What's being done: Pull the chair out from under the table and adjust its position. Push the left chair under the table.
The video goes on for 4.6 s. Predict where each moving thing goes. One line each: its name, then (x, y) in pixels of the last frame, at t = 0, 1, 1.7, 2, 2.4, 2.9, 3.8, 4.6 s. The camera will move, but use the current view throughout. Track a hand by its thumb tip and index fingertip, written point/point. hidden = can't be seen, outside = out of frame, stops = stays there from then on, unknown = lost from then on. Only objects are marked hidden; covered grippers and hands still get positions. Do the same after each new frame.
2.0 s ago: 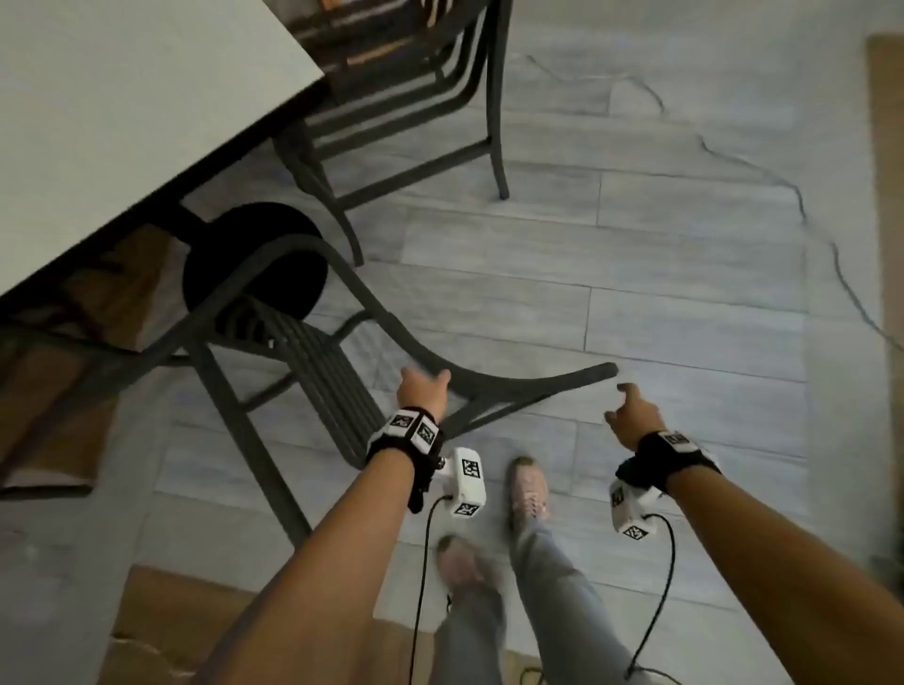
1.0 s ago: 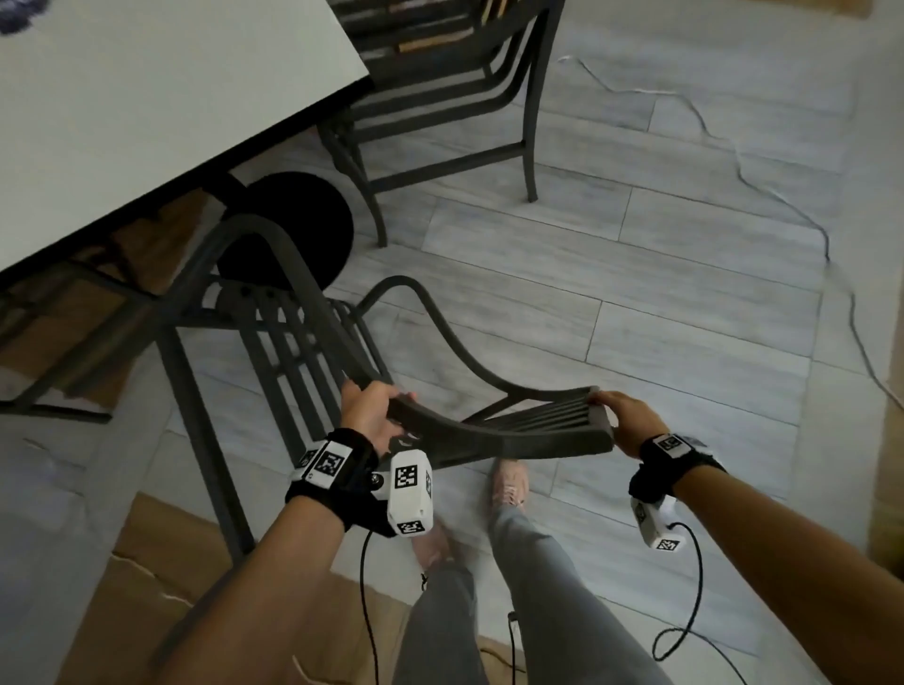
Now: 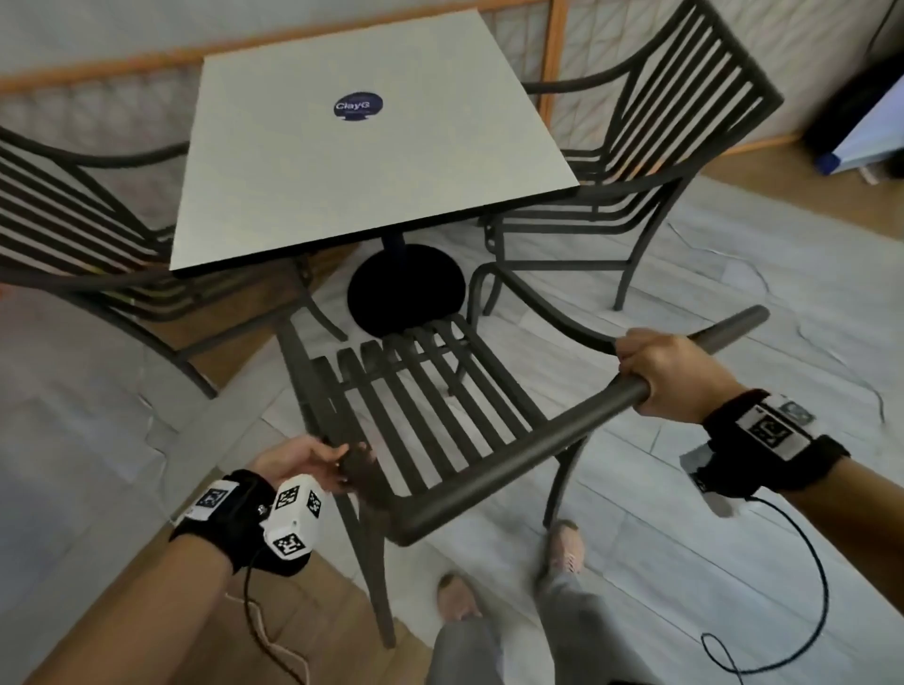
dark slatted metal armchair: (459, 424) (432, 460) (435, 432) (428, 406) (413, 353) (411, 338) (419, 377) (419, 377)
dark slatted metal armchair: (127, 254) (127, 254) (127, 254) (127, 254) (127, 254) (127, 254) (127, 254) (119, 235)
left hand: (359, 459)/(364, 452) (317, 433)/(314, 436) (375, 559)/(403, 517) (361, 507)/(388, 479) (341, 425)/(356, 423) (348, 403)/(358, 401) outside outside
right hand: (647, 398)/(645, 396) (462, 516)/(468, 511) (529, 488)/(525, 479) (512, 452)/(514, 449) (472, 394)/(491, 386) (475, 377)/(488, 365) (95, 345)/(106, 343) (163, 269)/(164, 254)

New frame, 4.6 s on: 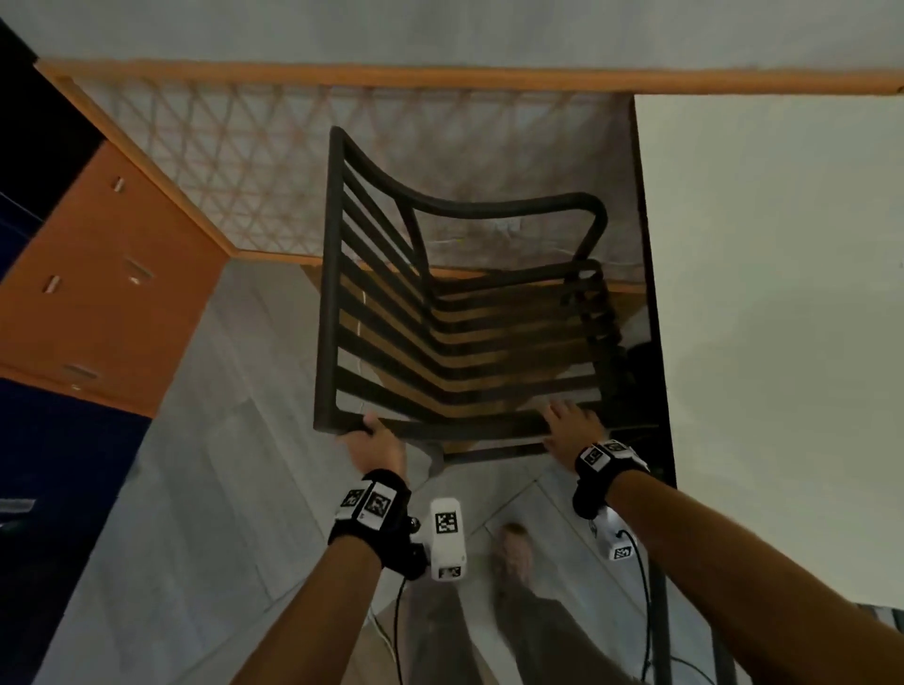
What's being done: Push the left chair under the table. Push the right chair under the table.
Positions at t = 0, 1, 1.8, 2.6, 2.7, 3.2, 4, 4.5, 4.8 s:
dark slatted metal armchair: (452, 325) (502, 276) (514, 317) stops
left hand: (365, 413)/(359, 420) (423, 343)/(408, 340) (448, 376)/(439, 374) outside outside outside outside outside outside
right hand: (547, 439)/(539, 404) (582, 399)/(578, 383) (543, 439)/(555, 409) outside outside unknown

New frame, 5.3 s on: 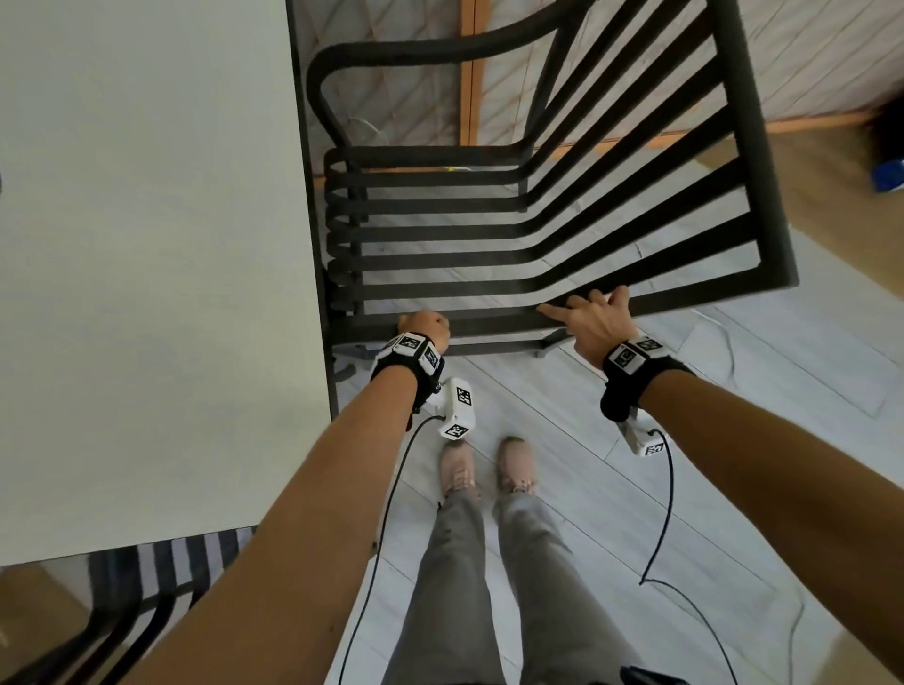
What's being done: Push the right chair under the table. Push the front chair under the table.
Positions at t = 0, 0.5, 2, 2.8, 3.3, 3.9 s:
dark slatted metal armchair: (148, 614) (148, 614) (148, 614) (154, 587) stops
dark slatted metal armchair: (530, 212) (505, 211) (507, 243) stops
left hand: (438, 322)/(448, 334) (411, 325)/(417, 329) outside outside outside outside
right hand: (575, 330)/(542, 300) (544, 328)/(515, 298) outside outside outside outside

